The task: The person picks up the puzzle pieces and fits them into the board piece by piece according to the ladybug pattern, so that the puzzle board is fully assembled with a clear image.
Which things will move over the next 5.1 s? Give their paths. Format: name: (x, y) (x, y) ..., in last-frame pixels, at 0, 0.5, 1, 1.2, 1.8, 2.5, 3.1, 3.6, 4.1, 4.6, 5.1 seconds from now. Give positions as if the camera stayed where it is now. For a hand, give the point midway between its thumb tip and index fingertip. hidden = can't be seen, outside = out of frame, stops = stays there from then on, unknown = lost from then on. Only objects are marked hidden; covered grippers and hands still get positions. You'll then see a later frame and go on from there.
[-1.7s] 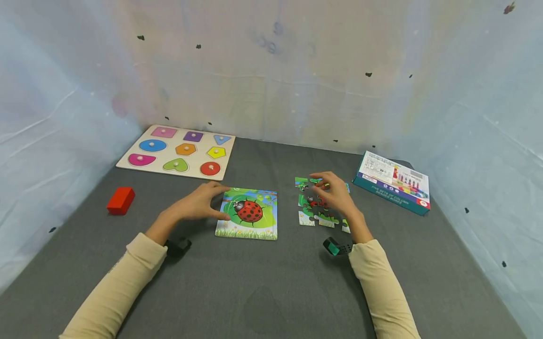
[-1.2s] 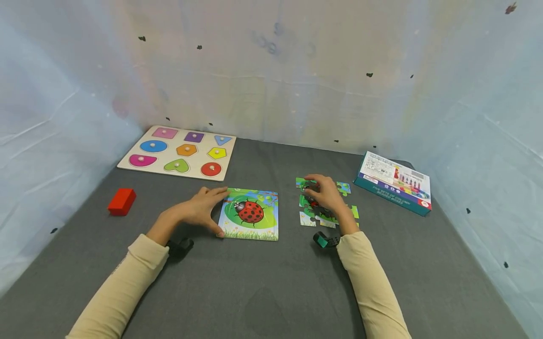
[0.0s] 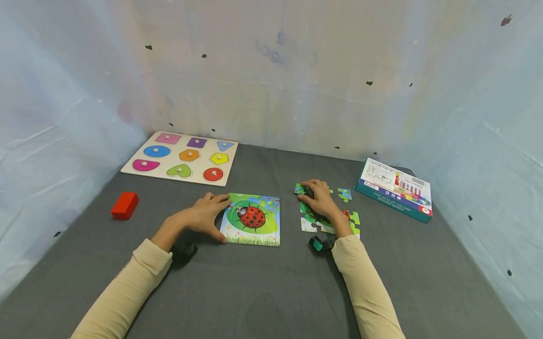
green corner jigsaw piece: (300, 189) (276, 189) (243, 200) (239, 200) stops
right hand: (297, 191) (272, 191) (241, 202) (236, 204) (232, 205) (231, 206) (232, 208) (246, 207) (299, 188) (320, 190) (321, 190)

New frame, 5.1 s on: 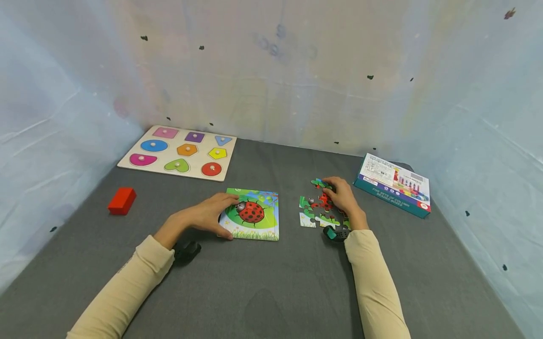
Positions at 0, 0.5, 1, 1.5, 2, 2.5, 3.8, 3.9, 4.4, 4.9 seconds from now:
blue and green edge jigsaw piece: (320, 183) (309, 180) (273, 190) (254, 196) stops
right hand: (320, 185) (308, 183) (273, 193) (253, 201) (250, 203) (249, 202) (248, 202) (247, 204) (245, 210) (246, 210)

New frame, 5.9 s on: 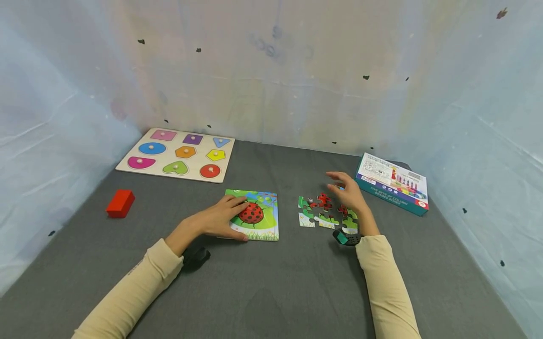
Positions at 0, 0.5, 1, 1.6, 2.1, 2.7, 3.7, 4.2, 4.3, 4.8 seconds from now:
blue corner jigsaw piece: (341, 189) (341, 189) (340, 191) (322, 185) (286, 189) (266, 202) stops
right hand: (324, 181) (340, 187) (341, 190) (322, 185) (285, 190) (267, 200) (263, 202) stops

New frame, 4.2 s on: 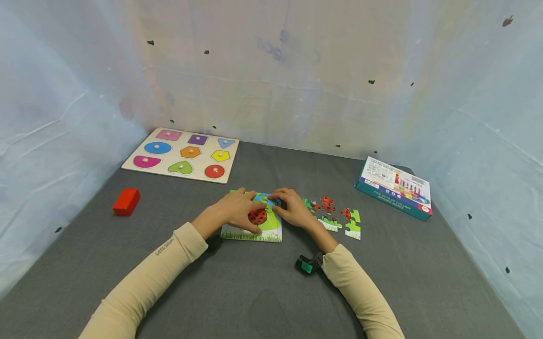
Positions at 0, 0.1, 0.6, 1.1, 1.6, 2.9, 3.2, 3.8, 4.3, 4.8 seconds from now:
left hand: (261, 220) (261, 221) (261, 222) (262, 222) (262, 222) (237, 222) stops
right hand: (267, 204) (267, 204) (267, 204) (267, 204) (265, 206) (264, 207) (264, 206) (268, 206) (299, 200) (306, 207)

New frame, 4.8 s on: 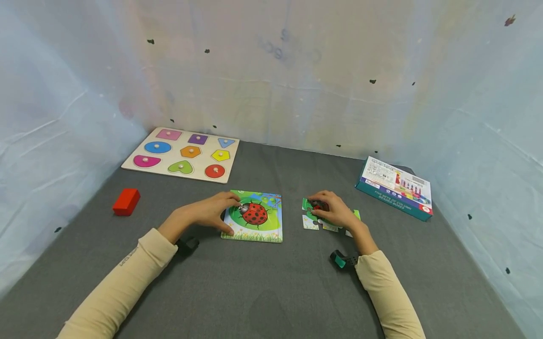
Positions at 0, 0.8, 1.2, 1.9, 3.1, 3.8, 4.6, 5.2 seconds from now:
green jigsaw piece with ladybug head: (309, 204) (295, 204) (270, 207) (245, 212) (237, 214) stops
left hand: (234, 220) (234, 220) (234, 220) (234, 220) (231, 215) (232, 216) (233, 223) (235, 231)
right hand: (307, 207) (292, 207) (271, 210) (244, 214) (235, 216) (240, 218) (240, 220) (241, 222)

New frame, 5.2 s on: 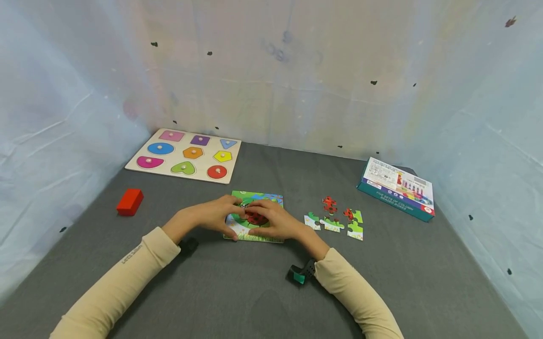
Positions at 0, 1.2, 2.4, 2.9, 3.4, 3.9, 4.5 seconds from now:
red black-spotted jigsaw piece: (330, 203) (329, 203) (309, 202) (272, 206) (254, 213) stops
right hand: (243, 223) (328, 205) (308, 206) (271, 212) (256, 217) stops

